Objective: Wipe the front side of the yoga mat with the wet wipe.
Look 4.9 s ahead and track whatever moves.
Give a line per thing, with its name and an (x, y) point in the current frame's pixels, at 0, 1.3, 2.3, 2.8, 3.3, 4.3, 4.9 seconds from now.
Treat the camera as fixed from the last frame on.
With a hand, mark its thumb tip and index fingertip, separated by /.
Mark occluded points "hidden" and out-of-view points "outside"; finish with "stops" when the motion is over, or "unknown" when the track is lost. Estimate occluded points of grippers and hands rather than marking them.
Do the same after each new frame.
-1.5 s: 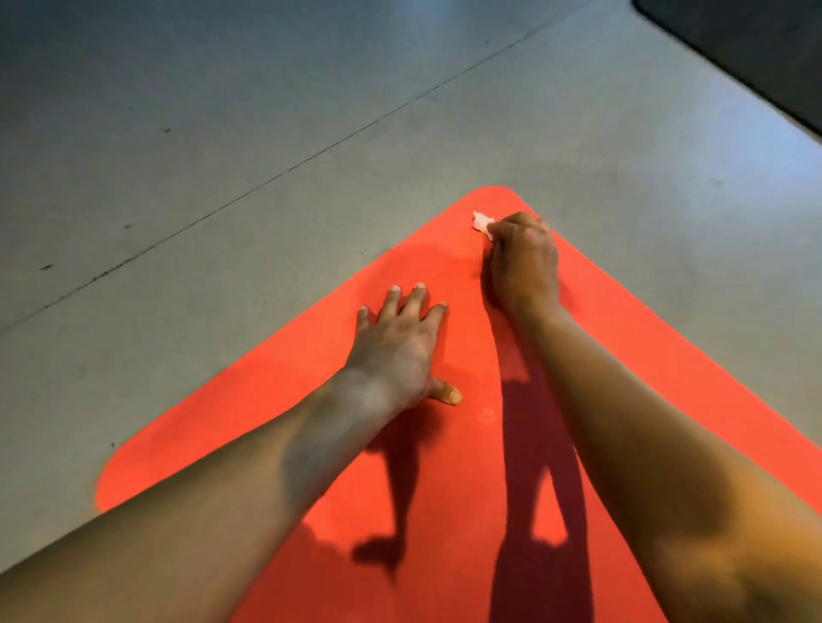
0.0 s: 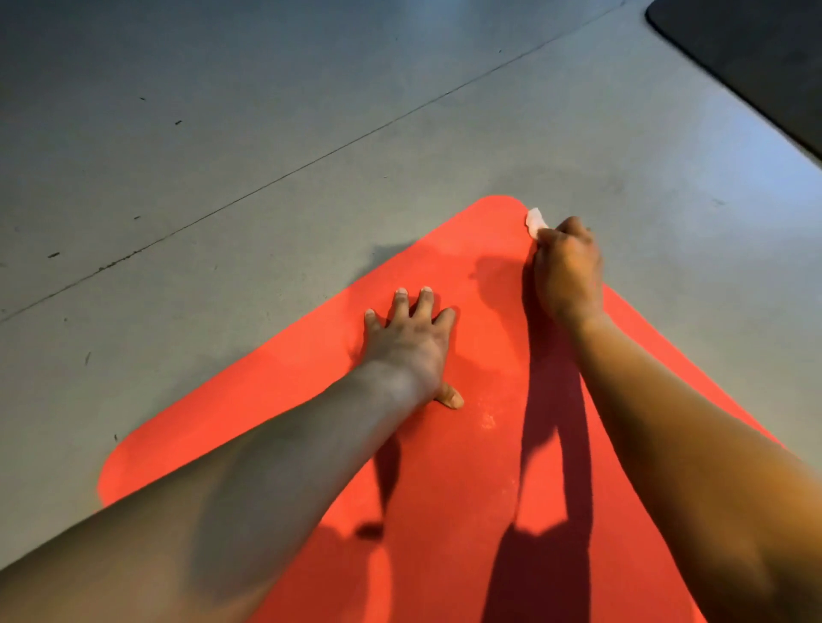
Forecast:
white wet wipe: (536, 224) (687, 379) (705, 481) (770, 477) (796, 473) (527, 541) (456, 549)
left hand: (457, 406)/(446, 308) (525, 477)/(532, 391) (527, 475)/(559, 421) (526, 471)/(557, 423) (527, 470)/(558, 423) (457, 480)/(484, 431) (401, 494)/(438, 440)
right hand: (548, 240)/(543, 245) (694, 399)/(682, 399) (743, 480)/(736, 477) (728, 496)/(734, 454) (745, 486)/(726, 462) (517, 570)/(512, 589) (463, 595)/(444, 586)

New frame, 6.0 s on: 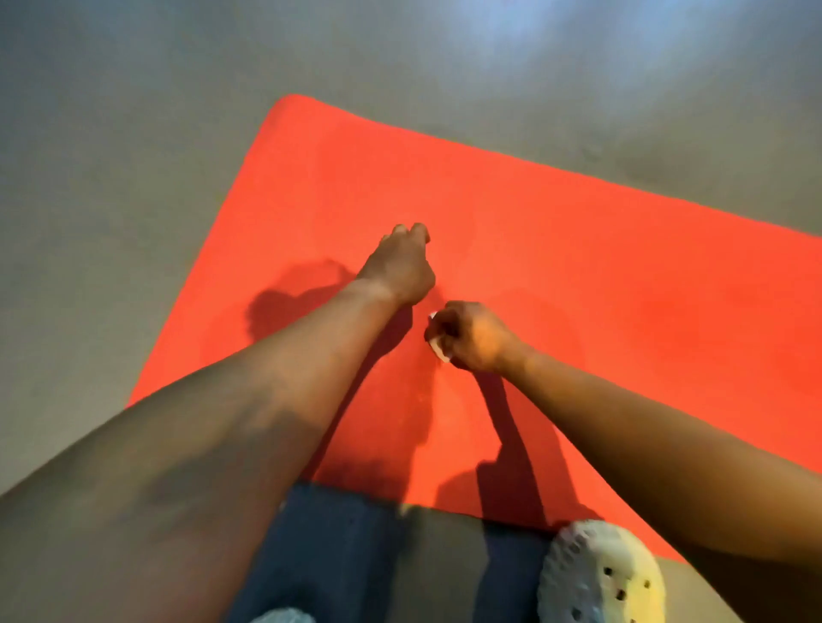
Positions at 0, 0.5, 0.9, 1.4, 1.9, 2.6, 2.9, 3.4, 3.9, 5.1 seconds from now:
white wet wipe: (438, 344) (403, 376) (501, 347) (501, 380) (483, 413) (519, 413) (606, 369) (595, 373) (542, 434) outside
left hand: (412, 270)/(421, 250) (413, 295)/(419, 279) (432, 322)/(438, 314) (490, 356)/(494, 348) (487, 352)/(481, 346) (528, 352)/(522, 345) (553, 360)/(545, 351) (547, 371)/(544, 364) (548, 371)/(543, 365) outside
right hand: (459, 343)/(445, 349) (419, 400)/(405, 404) (516, 349)/(502, 343) (520, 389)/(520, 399) (493, 440)/(487, 447) (539, 430)/(542, 436) (612, 385)/(615, 400) (608, 383)/(610, 390) (552, 456)/(548, 462) outside

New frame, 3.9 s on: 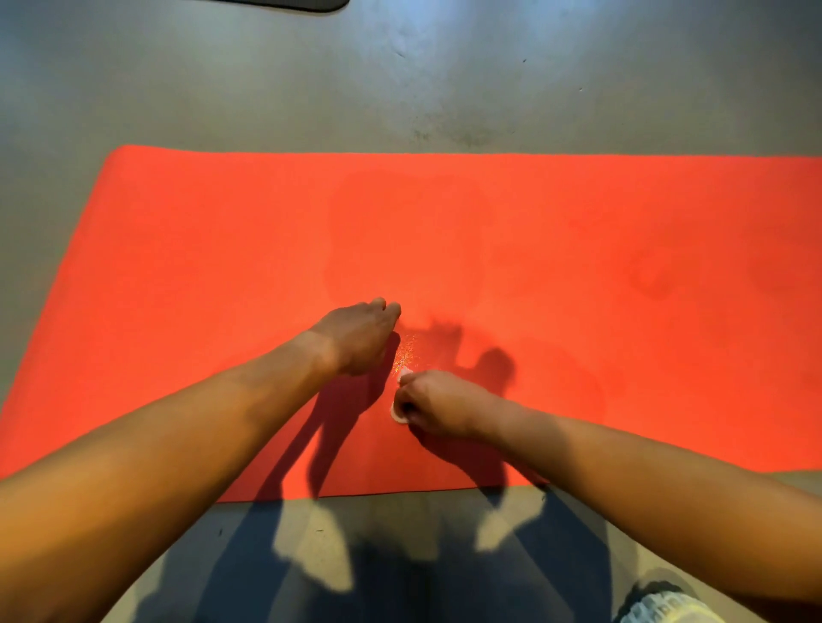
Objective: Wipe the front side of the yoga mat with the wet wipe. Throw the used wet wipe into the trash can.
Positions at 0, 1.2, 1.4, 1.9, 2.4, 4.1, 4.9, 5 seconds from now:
red yoga mat: (475, 315) (475, 315) (475, 315) (475, 315) (475, 315) (549, 283) (557, 214) (557, 214)
white wet wipe: (401, 396) outside outside outside hidden hidden hidden hidden
left hand: (390, 334)/(385, 330) (766, 251)/(757, 237) outside outside outside outside/(810, 392) outside/(809, 162) outside
right hand: (413, 413)/(413, 420) outside/(817, 262) outside outside outside (814, 296)/(793, 296) outside outside

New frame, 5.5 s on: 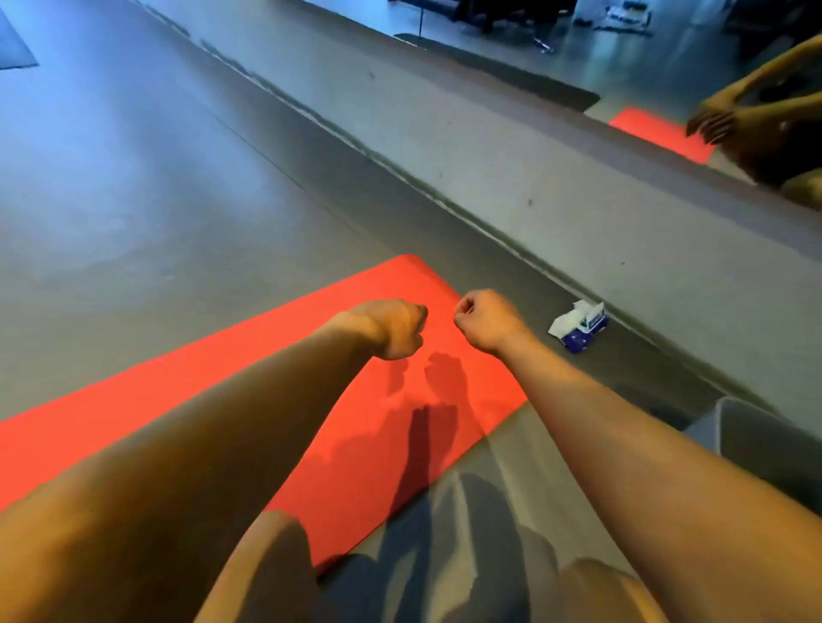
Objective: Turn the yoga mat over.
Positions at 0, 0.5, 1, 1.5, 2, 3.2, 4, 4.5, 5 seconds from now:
red yoga mat: (263, 417) (263, 417) (263, 417) (384, 381) (351, 412) (126, 491) (111, 479) (172, 451) (267, 421)
left hand: (417, 332)/(417, 325) (442, 346)/(438, 336) (470, 373)/(457, 370) (485, 331)/(470, 360) (403, 306)/(415, 312) (317, 435)/(271, 372) (230, 354)/(209, 325) (188, 385)/(178, 342) (295, 353)/(287, 294)
right hand: (464, 320)/(460, 328) (483, 349)/(488, 348) (490, 363)/(510, 351) (512, 328)/(512, 319) (401, 330)/(408, 322) (295, 394)/(316, 346) (274, 423)/(304, 397) (333, 327)/(325, 313) (319, 330)/(310, 311)

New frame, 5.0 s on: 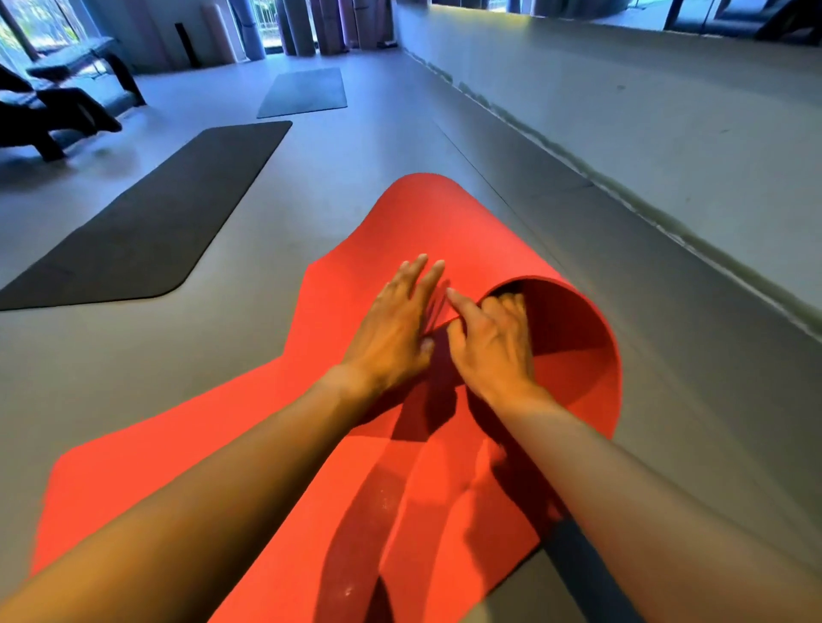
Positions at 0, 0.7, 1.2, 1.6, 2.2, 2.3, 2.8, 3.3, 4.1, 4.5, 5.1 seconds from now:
red yoga mat: (372, 405) (350, 407) (341, 414) (333, 399) (342, 348) (331, 358) (344, 397) (433, 417) (519, 410) (497, 404) (457, 395)
left hand: (426, 342)/(437, 272) (346, 361)/(330, 365) (324, 400)/(318, 389) (433, 377)/(414, 308) (420, 295)/(406, 238) (413, 327)/(407, 282) (425, 418)/(410, 361) (615, 426)/(578, 383) (689, 451)/(652, 402) (520, 450)/(505, 410) (444, 451)/(435, 420)
right hand: (460, 324)/(457, 300) (446, 386)/(419, 397) (481, 375)/(489, 372) (458, 337)/(458, 306) (429, 268)/(415, 255) (426, 305)/(418, 288) (556, 364)/(555, 339) (643, 379)/(656, 356) (724, 411)/(726, 389) (589, 433)/(586, 400) (500, 415)/(480, 387)

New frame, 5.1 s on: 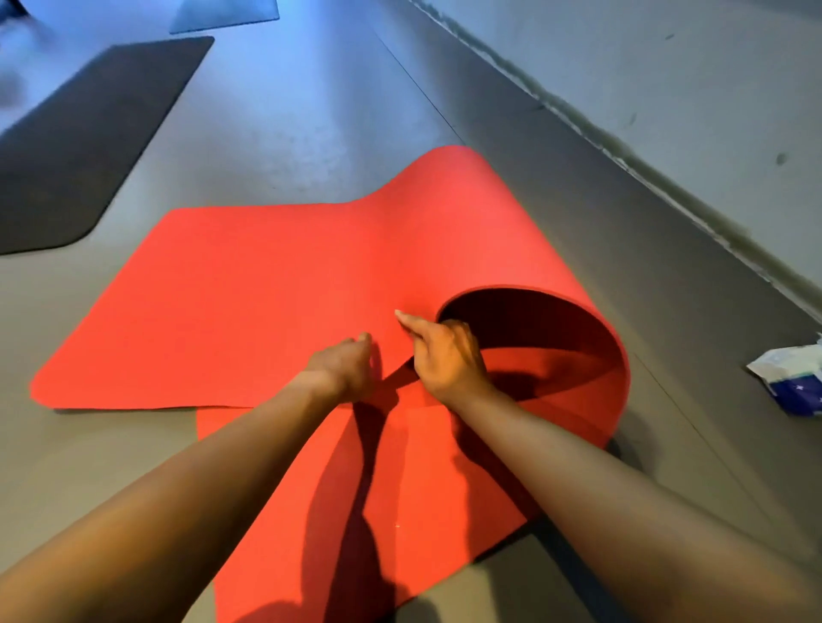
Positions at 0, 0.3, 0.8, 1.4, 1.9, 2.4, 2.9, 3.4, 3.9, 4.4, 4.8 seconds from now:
red yoga mat: (392, 328) (359, 320) (352, 325) (344, 255) (366, 65) (368, 241) (361, 261) (248, 291) (263, 289) (263, 317) (293, 316)
left hand: (367, 380)/(361, 351) (459, 303)/(442, 255) (379, 271)/(406, 223) (297, 227)/(308, 201) (220, 120)/(229, 91) (314, 256)/(318, 247) (338, 299)/(331, 288) (219, 413)/(231, 374) (426, 270)/(388, 263) (374, 384)/(373, 348) (381, 420)/(373, 383)
right hand: (417, 340)/(399, 314) (395, 357)/(410, 359) (458, 310)/(461, 303) (452, 177)/(454, 194) (413, 14)/(410, 44) (443, 232)/(445, 230) (453, 315)/(449, 300) (344, 302)/(352, 299) (366, 333)/(371, 330) (503, 273)/(524, 247) (489, 282)/(492, 275)

